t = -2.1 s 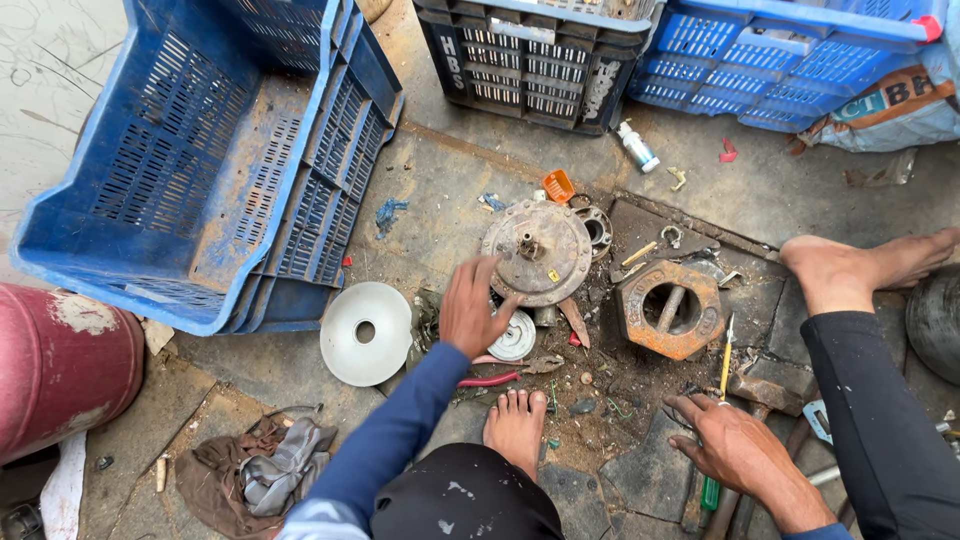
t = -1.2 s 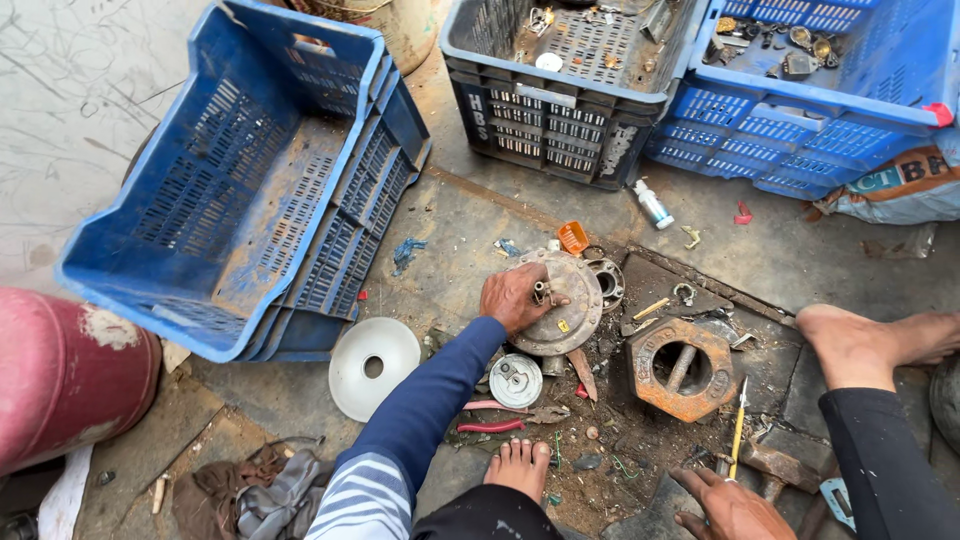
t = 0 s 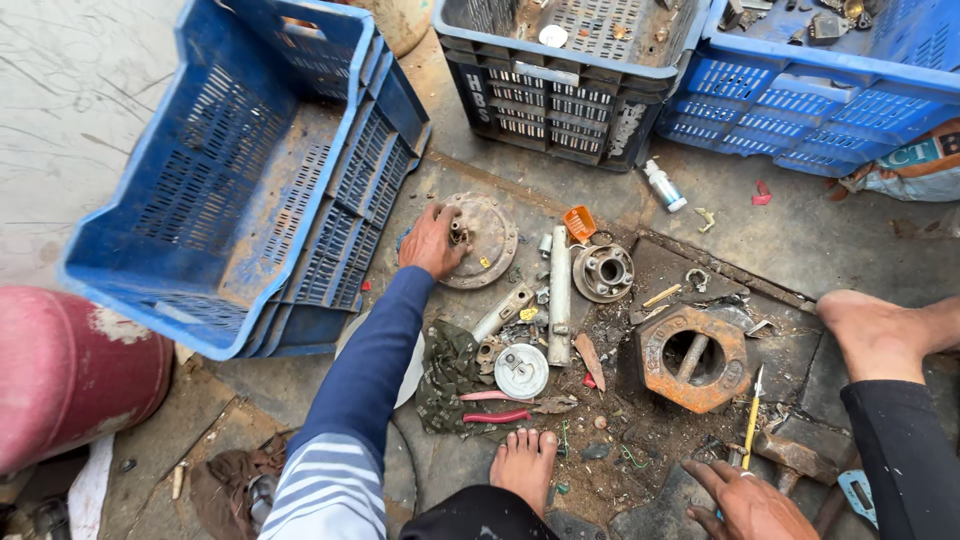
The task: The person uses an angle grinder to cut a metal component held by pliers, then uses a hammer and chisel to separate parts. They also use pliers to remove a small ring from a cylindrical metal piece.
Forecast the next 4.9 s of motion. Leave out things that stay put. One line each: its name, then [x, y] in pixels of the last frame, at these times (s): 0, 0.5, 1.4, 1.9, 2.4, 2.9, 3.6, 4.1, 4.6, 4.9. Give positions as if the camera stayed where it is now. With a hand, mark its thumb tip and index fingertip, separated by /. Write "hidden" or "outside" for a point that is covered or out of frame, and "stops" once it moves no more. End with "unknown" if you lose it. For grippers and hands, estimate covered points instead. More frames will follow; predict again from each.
silver disc with center hole: [393, 357] [371, 366] [376, 365] [375, 363] [357, 352] [381, 340] [365, 345] [369, 390] [391, 348] [403, 324]
left hand: [468, 244]/[453, 210] [361, 401]/[325, 390] [351, 392]/[352, 386] [354, 393]/[350, 380] [345, 385]/[331, 375] [367, 379]/[354, 366] [356, 382]/[341, 375] [344, 426]/[343, 416] [370, 377]/[371, 371] [383, 355]/[382, 361]
right hand: [695, 512]/[688, 460] [699, 504]/[694, 456] [690, 504]/[688, 455] [689, 514]/[691, 464] [690, 507]/[695, 460] [692, 510]/[692, 466] [680, 493]/[681, 447] [685, 505]/[686, 457] [697, 509]/[698, 462] [694, 506]/[692, 461]

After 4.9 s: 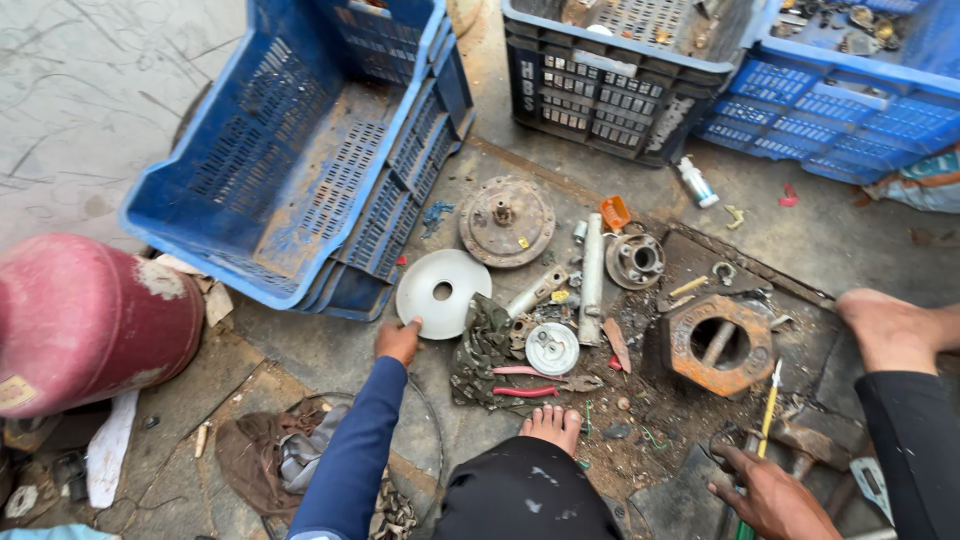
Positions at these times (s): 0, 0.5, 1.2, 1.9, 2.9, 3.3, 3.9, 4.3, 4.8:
camouflage cloth: [483, 354] [497, 328] [489, 411] [525, 390] stops
small silver metal cylinder: [581, 231] [581, 231] [581, 231] [581, 231] [581, 231] [592, 240] [613, 258] [714, 361] [746, 433]
short metal fork tube: [535, 294] [535, 294] [535, 294] [509, 321] [527, 326] stops
left hand: [421, 319]/[418, 326] [503, 367]/[508, 334] [510, 372]/[491, 341] [618, 314]/[583, 282] [607, 317]/[576, 303] [575, 253]/[580, 222] [614, 274]/[616, 243] [707, 375]/[718, 349] [732, 444]/[741, 424]
right hand: [716, 487]/[716, 447] [715, 485]/[715, 443] [718, 483]/[718, 441] [718, 487]/[720, 448] [713, 484]/[712, 440] [715, 483]/[712, 439] [724, 485]/[724, 439] [735, 467]/[748, 419] [740, 440]/[755, 428]

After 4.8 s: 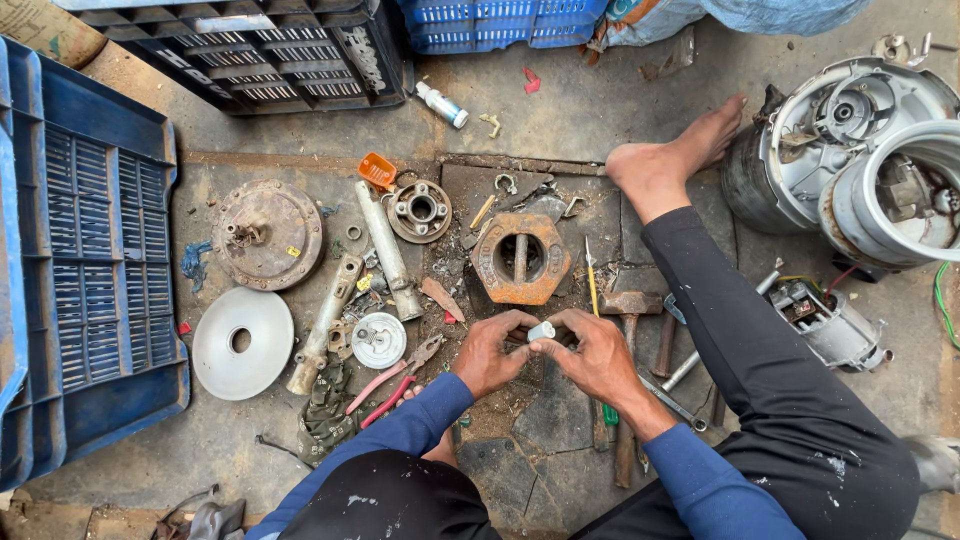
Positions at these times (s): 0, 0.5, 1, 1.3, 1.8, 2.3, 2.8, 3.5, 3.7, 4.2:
small silver metal cylinder: [540, 333] [482, 281] [487, 284] [490, 287] [489, 288] [498, 294] [505, 292] [501, 293] stops
steel chisel: [598, 420] [598, 420] [598, 420] [598, 420] [598, 420] [598, 420] [598, 420] [598, 420] [592, 386] [577, 402]
left hand: [535, 349]/[536, 325] [481, 291]/[476, 271] [489, 297]/[479, 276] [491, 302]/[483, 281] [491, 302]/[482, 280] [500, 303]/[491, 282] [507, 302]/[500, 285] [502, 304]/[494, 285] [500, 302]/[495, 282] [494, 302]/[487, 281]
right hand: [534, 346]/[547, 323] [542, 377]/[546, 336] [544, 381]/[545, 338] [544, 381]/[545, 339] [551, 379]/[552, 338] [592, 354]/[599, 316] [662, 385]/[662, 376] [598, 373]/[618, 373] [591, 372]/[620, 375] [576, 376]/[608, 375]

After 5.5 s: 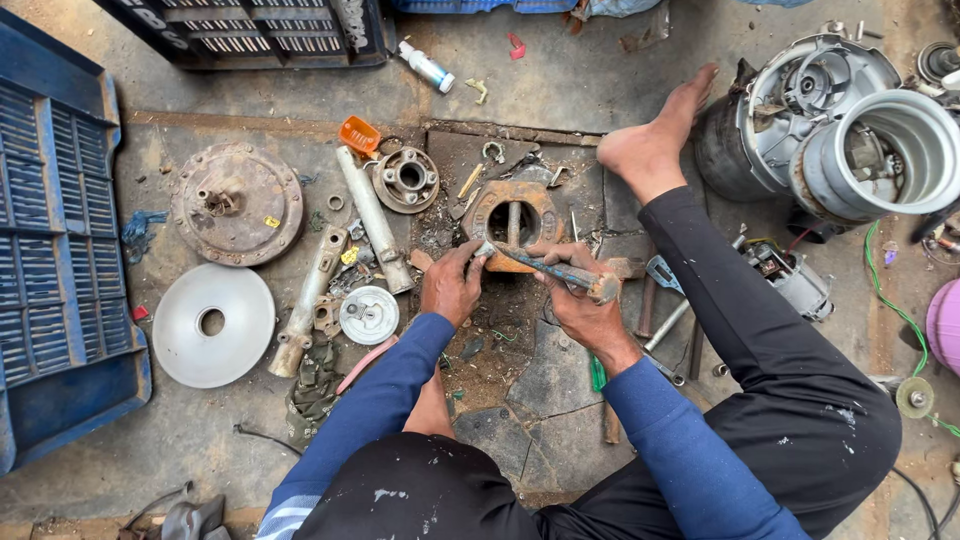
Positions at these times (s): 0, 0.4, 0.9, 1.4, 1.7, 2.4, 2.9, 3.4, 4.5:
steel chisel: [552, 270] [537, 269] [527, 265] [511, 269] [509, 267] [504, 260] [499, 252] [518, 256] [523, 277]
wooden-handled hammer: [622, 285] [622, 285] [622, 285] [622, 285] [622, 285] [622, 285] [622, 285] [622, 285] [613, 305]
left hand: [480, 258]/[478, 242] [484, 261]/[478, 242] [479, 260]/[477, 240] [479, 261]/[474, 243] [480, 261]/[476, 243] [478, 261]/[475, 242] [479, 263]/[472, 243] [467, 230]/[448, 179] [542, 236]/[535, 232]
right hand: [538, 274]/[547, 263] [527, 270]/[535, 258] [528, 267]/[536, 254] [520, 268]/[527, 258] [522, 266]/[530, 255] [514, 260]/[520, 247] [506, 252]/[505, 236] [505, 251]/[502, 234] [584, 286]/[601, 268]

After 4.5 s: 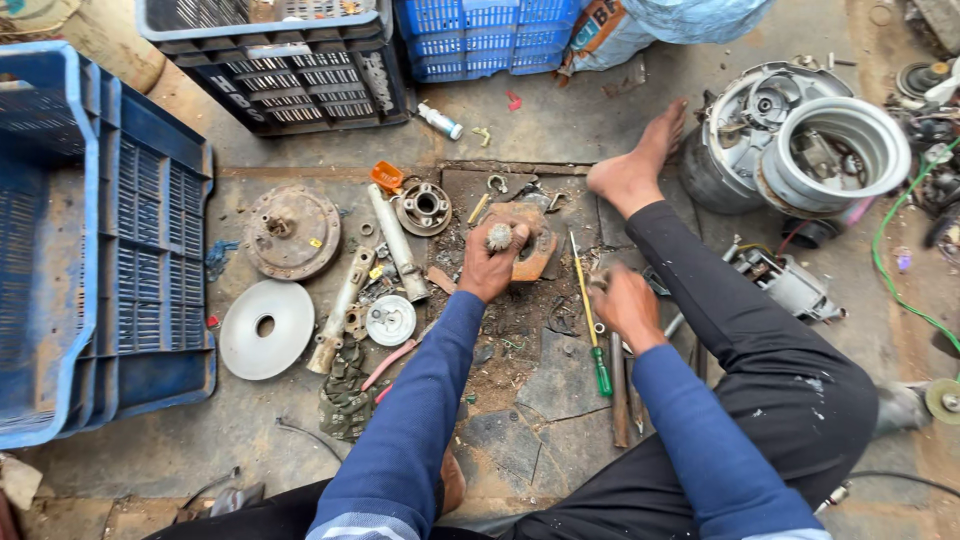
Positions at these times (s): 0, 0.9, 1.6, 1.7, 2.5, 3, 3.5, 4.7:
steel chisel: [499, 240] [500, 229] [492, 232] [490, 228] [440, 205] [520, 366] [548, 369] [548, 369]
wooden-handled hammer: [610, 300] [616, 289] [557, 239] [578, 216] [603, 299] [621, 306] [610, 308] [617, 305]
left hand: [530, 227]/[529, 229] [527, 217]/[517, 237] [517, 227]/[520, 239] [521, 227]/[518, 238] [484, 206]/[475, 211] [520, 313]/[521, 322] [534, 358]/[526, 355] [365, 223]/[358, 211]
right hand: [589, 289]/[605, 275] [603, 313]/[604, 324] [563, 325]/[578, 254] [570, 321]/[592, 241] [591, 343]/[592, 330] [603, 225]/[642, 219] [588, 127]/[666, 105] [561, 329]/[562, 289]

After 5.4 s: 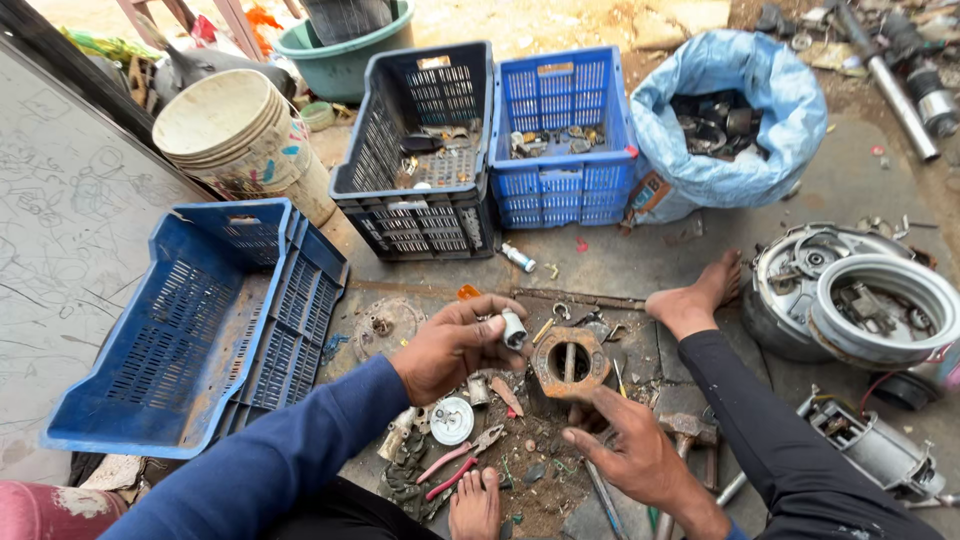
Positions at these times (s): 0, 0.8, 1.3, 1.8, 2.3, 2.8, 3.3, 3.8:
small silver metal cylinder: [513, 328] [536, 369] [538, 372] [539, 368] [539, 360] [542, 355] [536, 348] [532, 356]
left hand: [502, 320]/[523, 316] [517, 351]/[541, 358] [515, 356]/[533, 373] [525, 353]/[546, 355] [541, 386]/[554, 342] [540, 377]/[549, 344] [537, 376]/[537, 336] [537, 386]/[539, 327]
right hand: [565, 434]/[567, 396] [525, 391]/[540, 353] [530, 392]/[543, 358] [529, 389]/[544, 353] [538, 379]/[545, 349] [536, 375]/[546, 345] [551, 372]/[552, 343] [546, 371]/[543, 346]

